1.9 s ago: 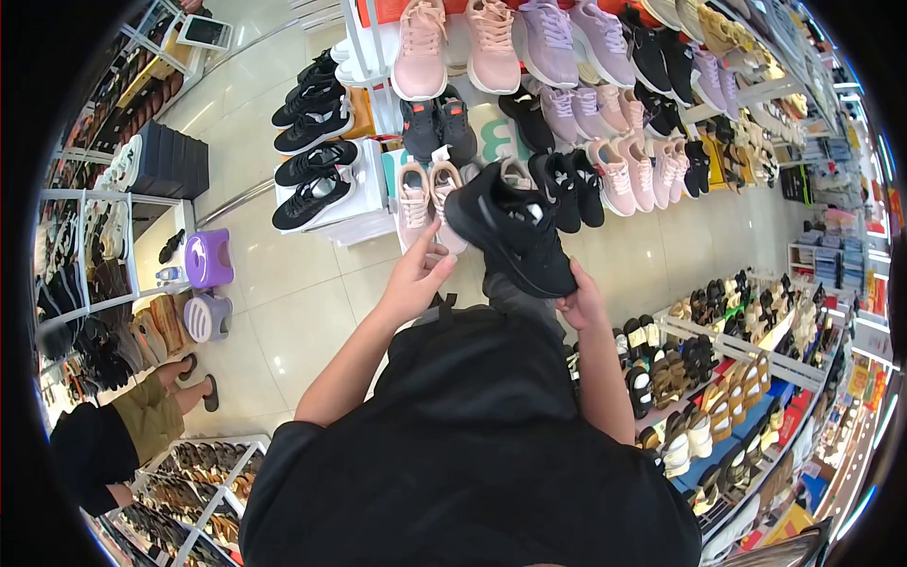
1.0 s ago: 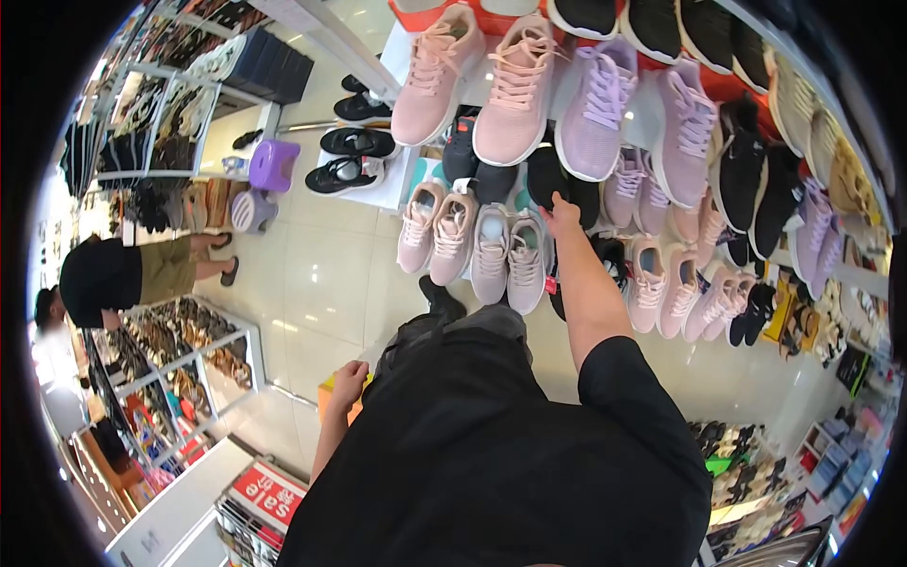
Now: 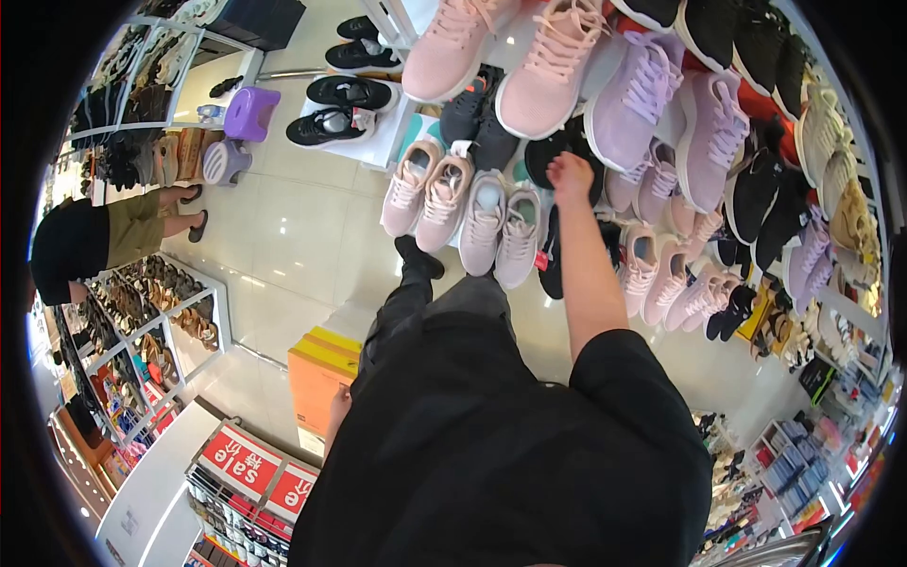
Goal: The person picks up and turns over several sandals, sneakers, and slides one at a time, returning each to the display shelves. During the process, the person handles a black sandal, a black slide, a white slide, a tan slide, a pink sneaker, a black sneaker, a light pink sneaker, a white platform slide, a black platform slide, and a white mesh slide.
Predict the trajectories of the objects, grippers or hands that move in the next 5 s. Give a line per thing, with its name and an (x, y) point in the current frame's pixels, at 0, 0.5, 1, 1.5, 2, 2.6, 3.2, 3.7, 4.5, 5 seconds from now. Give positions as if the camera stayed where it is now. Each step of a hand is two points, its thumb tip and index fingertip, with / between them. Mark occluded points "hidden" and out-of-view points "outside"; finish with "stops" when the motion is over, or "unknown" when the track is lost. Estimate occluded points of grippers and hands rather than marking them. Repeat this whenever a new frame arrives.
light grayish-pink sneaker: (519, 238) (519, 238) (531, 240) (540, 277) (425, 307) (314, 332) (386, 400) (545, 459) (558, 481) (563, 456)
left hand: (350, 390)/(350, 386) (352, 345)/(349, 342) (351, 319)/(345, 314) (417, 266)/(419, 248) (323, 256)/(359, 240) (254, 253)/(296, 262) (315, 403)/(309, 348) (446, 422)/(489, 386) (490, 417)/(529, 401) (524, 408)/(560, 413)
right hand: (561, 154)/(561, 154) (523, 279)/(524, 284) (525, 277)/(534, 276) (567, 322)/(560, 310) (587, 345)/(526, 306) (444, 423)/(400, 367) (517, 393)/(492, 361) (627, 484)/(632, 451) (609, 513)/(616, 506) (629, 468)/(642, 460)

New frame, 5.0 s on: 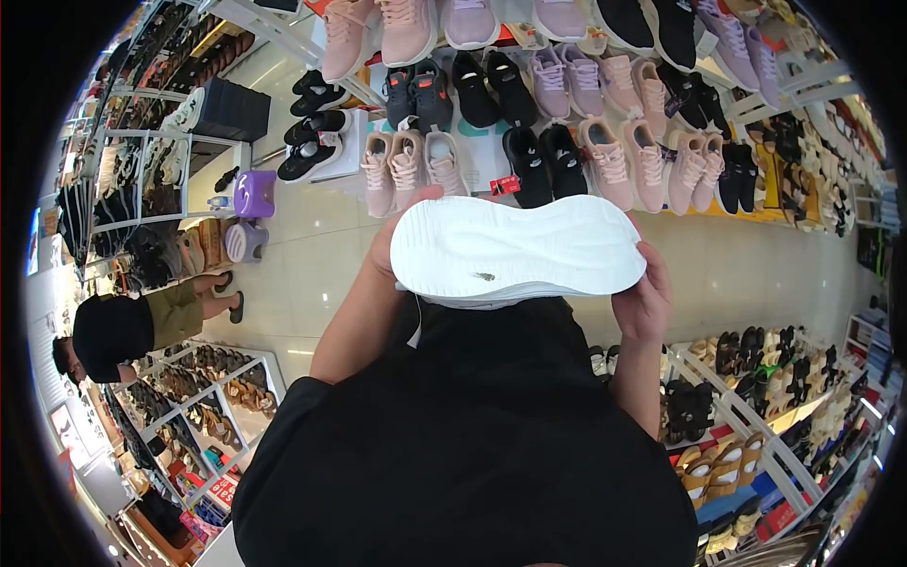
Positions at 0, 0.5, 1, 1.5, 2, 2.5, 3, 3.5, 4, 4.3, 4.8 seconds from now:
light grayish-pink sneaker: (516, 251) (499, 206) (487, 178) (483, 166) (485, 174) (485, 174) hidden hidden hidden hidden hidden
left hand: (428, 190)/(480, 195) (427, 168)/(446, 173) (399, 214)/(404, 223) (424, 208)/(428, 215) (450, 213)/(447, 218) (551, 242)/(540, 239) (649, 231)/(639, 224) (704, 220)/(696, 213) (708, 205)/(698, 199) (722, 203)/(711, 198) (790, 237)/(783, 229)
right hand: (641, 271)/(642, 241) (554, 231)/(553, 239) (501, 202)/(501, 215) (485, 194)/(507, 198) (585, 261)/(586, 265) (656, 348)/(655, 350) (637, 371)/(631, 374) (695, 363)/(690, 366) (729, 350)/(724, 353) (735, 345)/(730, 348) (770, 339)/(768, 339)

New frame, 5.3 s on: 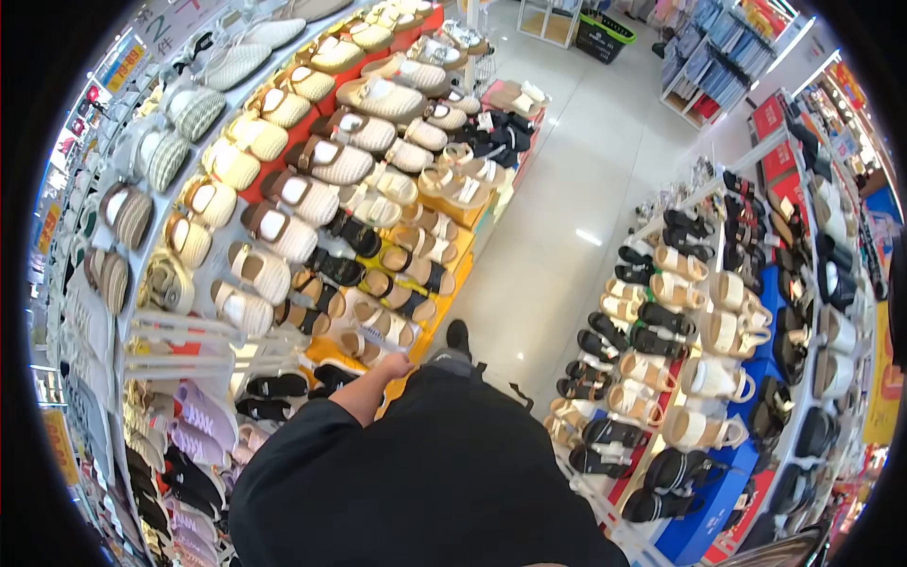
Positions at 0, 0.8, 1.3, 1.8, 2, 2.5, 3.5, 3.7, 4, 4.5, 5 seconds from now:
white platform slide: (510, 101) (510, 101) (510, 101) (510, 101) (510, 101) (510, 101) (532, 73) (546, 56) (557, 53) (593, 64) (594, 53)
left hand: (413, 366)/(406, 367) (447, 278)/(441, 284) (497, 217)/(487, 223) (505, 185)/(499, 193) (511, 146)/(505, 153) (501, 168)/(496, 178) (552, 116)/(550, 125) (538, 63)/(536, 69) (551, 43)/(540, 47) (594, 58)/(561, 58) (610, 53)/(585, 46)
right hand: (539, 457)/(540, 456) (594, 350)/(594, 355) (625, 239)/(625, 241) (637, 245)/(638, 251) (638, 221)/(639, 228) (583, 127)/(586, 131) (541, 67)/(540, 68) (564, 48)/(562, 47) (591, 47)/(585, 40) (616, 53)/(605, 46) (602, 38)/(592, 31)

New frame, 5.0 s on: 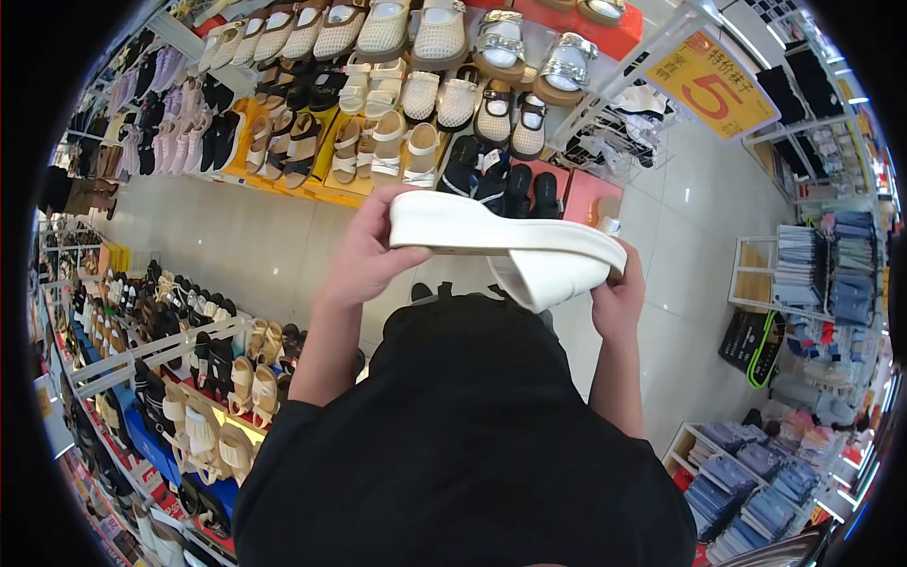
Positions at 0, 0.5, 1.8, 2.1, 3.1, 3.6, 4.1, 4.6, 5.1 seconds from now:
white platform slide: (510, 244) (624, 246) (594, 244) (600, 242) (580, 263) (600, 213) (589, 210) stops
black platform slide: (519, 190) (519, 190) (519, 190) (519, 190) (519, 190) (519, 190) (519, 190) (519, 190) (521, 210)
left hand: (428, 255)/(419, 188) (577, 235)/(569, 189) (522, 217)/(503, 267) (553, 249)/(528, 262) (502, 253)/(494, 239) (411, 398)/(409, 396) (452, 425)/(446, 422) (445, 388)/(441, 390) (433, 408)/(430, 413)
right hand: (587, 269)/(599, 240) (688, 263)/(684, 232) (678, 233)/(646, 240) (678, 244)/(645, 226) (610, 290)/(602, 290) (597, 236)/(596, 237) (587, 232)/(583, 230) (543, 229)/(541, 222) (525, 208)/(532, 203)

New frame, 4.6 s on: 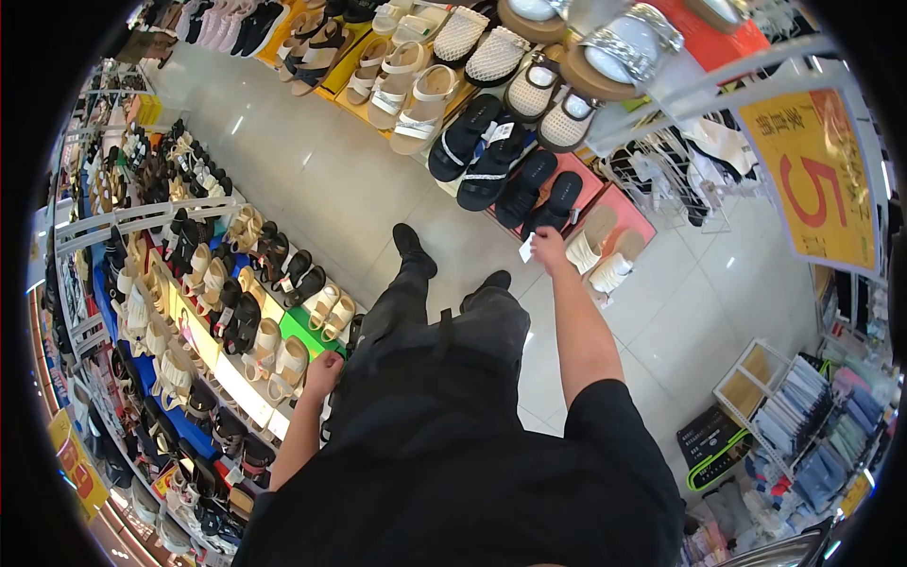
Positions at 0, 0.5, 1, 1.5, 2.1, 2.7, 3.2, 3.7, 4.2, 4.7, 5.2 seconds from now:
black platform slide: (524, 189) (505, 204) (566, 429) (511, 477) (210, 314) (162, 295) (226, 277) (382, 326) (566, 333) (550, 280) (503, 263)
left hand: (340, 363)/(338, 363) (326, 376)/(323, 378) (444, 288)/(458, 269) (442, 341)/(459, 298) (233, 177)/(286, 171) (215, 199)/(269, 165) (209, 259)/(232, 169) (325, 273)/(319, 193) (442, 300)/(454, 317) (475, 288)/(461, 186) (397, 152)/(422, 169)
right hand: (534, 237)/(537, 228) (517, 206)/(531, 203) (610, 409)/(618, 407) (639, 418)/(615, 371) (403, 481)/(390, 282) (239, 431)/(293, 298) (458, 352)/(436, 282) (613, 360)/(564, 328) (694, 332)/(667, 282) (676, 284)/(639, 249) (636, 298)/(591, 251)

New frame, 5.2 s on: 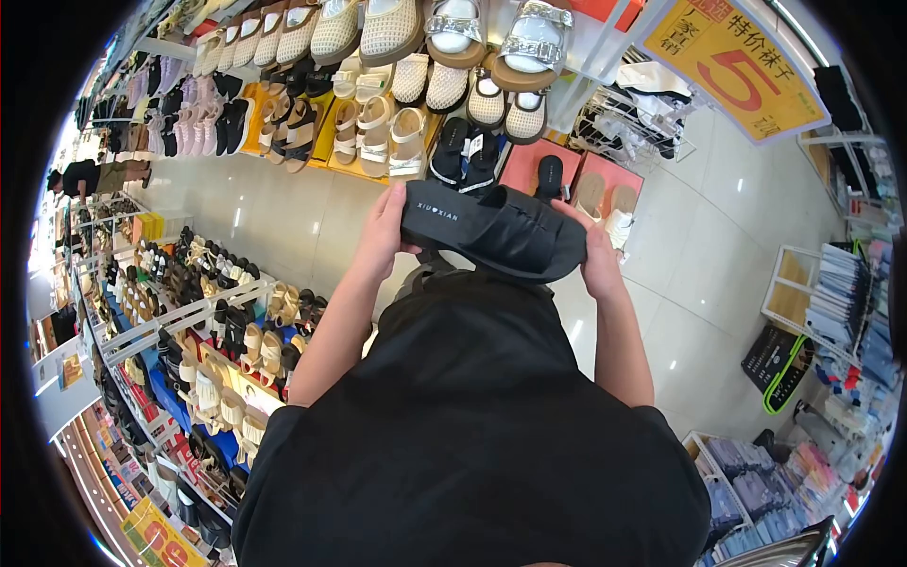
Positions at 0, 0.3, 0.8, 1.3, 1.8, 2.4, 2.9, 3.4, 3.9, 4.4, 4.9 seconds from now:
black platform slide: (493, 231) (484, 234) (521, 193) (514, 174) (510, 185) (510, 185) (510, 185) (510, 185) (510, 185) hidden hidden
left hand: (400, 185)/(420, 192) (411, 193)/(424, 199) (361, 315)/(357, 318) (370, 383)/(365, 383) (363, 341)/(359, 340) (334, 276)/(334, 281) (318, 300)/(319, 304) (309, 311)/(309, 313) (275, 231)/(276, 234) (255, 241)/(257, 245) (252, 290)/(255, 295)
right hand: (597, 221)/(559, 205) (553, 232)/(540, 233) (529, 217)/(535, 215) (514, 193)/(518, 194) (526, 221)/(525, 224) (517, 305)/(521, 309) (459, 275)/(467, 279) (422, 231)/(429, 234) (395, 171)/(402, 175) (386, 87)/(396, 88) (378, 68)/(390, 66)

